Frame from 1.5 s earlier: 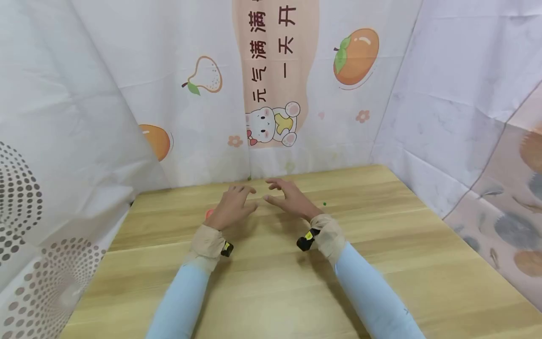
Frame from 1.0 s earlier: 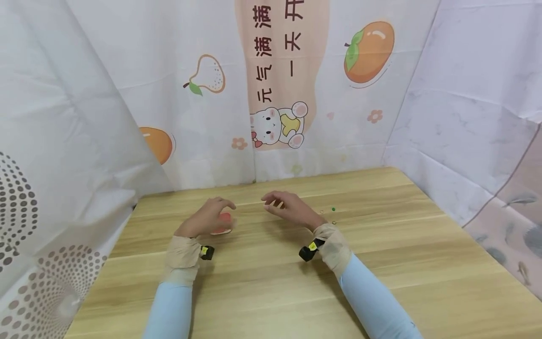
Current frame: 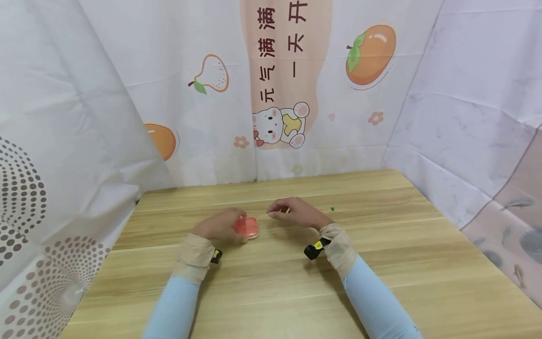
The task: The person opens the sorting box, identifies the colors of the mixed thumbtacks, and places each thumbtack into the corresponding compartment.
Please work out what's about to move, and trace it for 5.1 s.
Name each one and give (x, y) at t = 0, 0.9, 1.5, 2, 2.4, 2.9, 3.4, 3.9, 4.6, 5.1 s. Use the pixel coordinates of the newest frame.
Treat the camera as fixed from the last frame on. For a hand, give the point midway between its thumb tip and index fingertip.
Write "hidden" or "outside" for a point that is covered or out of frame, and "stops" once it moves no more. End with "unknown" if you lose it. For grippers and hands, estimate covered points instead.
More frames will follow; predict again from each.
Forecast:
orange sorting box with clear lid: (246, 228) (269, 243) stops
left hand: (250, 230) (272, 248) (271, 249) stops
right hand: (274, 215) (279, 225) (280, 246) (284, 246) (285, 246) (286, 247) (286, 243) (285, 239) (284, 235) (283, 232)

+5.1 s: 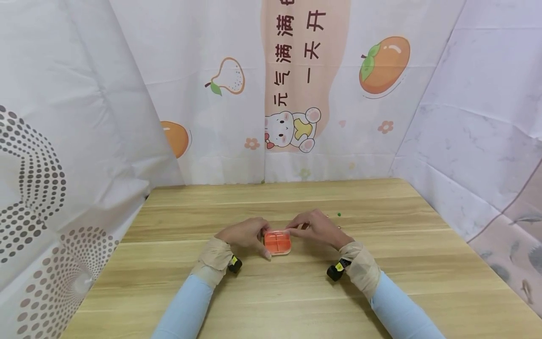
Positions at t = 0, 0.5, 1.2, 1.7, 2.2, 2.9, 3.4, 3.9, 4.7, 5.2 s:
right hand: (292, 233) (292, 229) (292, 225) (292, 223) (293, 221) (293, 219) (305, 219) (315, 219) (328, 218) (332, 223)

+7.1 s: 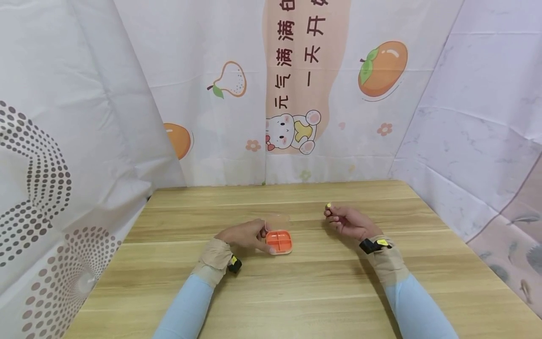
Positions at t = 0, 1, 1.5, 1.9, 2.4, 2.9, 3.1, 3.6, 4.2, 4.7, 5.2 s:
yellow thumbtack: (329, 205) (321, 212) (317, 216) (314, 218) (313, 219) (309, 220) (306, 221) (303, 223) (300, 224) (297, 227) (294, 228)
right hand: (335, 210) (327, 213) (323, 217) (320, 219) (318, 222) (315, 223) (312, 224) (309, 226) (306, 227) (303, 229) (299, 230)

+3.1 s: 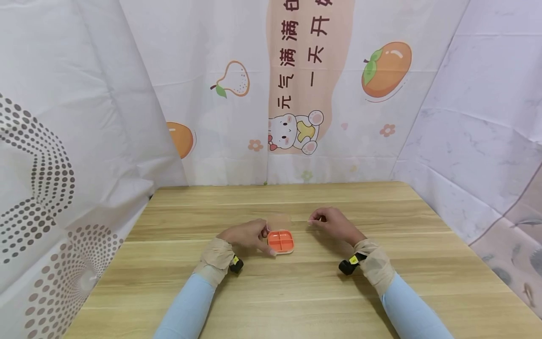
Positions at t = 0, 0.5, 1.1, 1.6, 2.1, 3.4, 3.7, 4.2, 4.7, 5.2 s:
yellow thumbtack: (308, 221) (304, 224) (302, 225) (299, 227) (296, 228) hidden (287, 236) (282, 239) (278, 244) (278, 246)
right hand: (314, 225) (311, 226) (308, 227) (304, 229) (301, 231) unknown

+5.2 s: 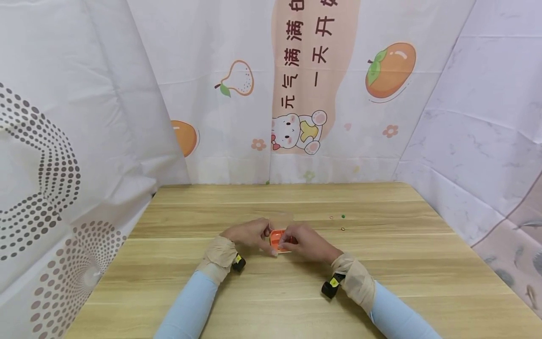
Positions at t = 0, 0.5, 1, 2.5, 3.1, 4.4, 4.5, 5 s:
right hand: (285, 249) (285, 250) (286, 247) (302, 232) (310, 228) (332, 217) (333, 217) (337, 217)

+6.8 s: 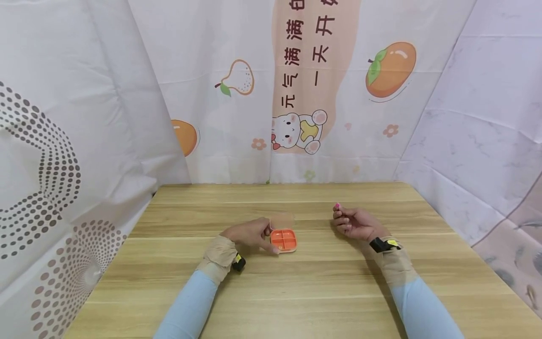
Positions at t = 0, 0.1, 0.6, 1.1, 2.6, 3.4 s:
pink thumbtack: (337, 206) (336, 207) (331, 213) (330, 215) (316, 219) (310, 220)
right hand: (344, 208) (343, 209) (339, 214) (337, 216) (322, 219) (316, 221)

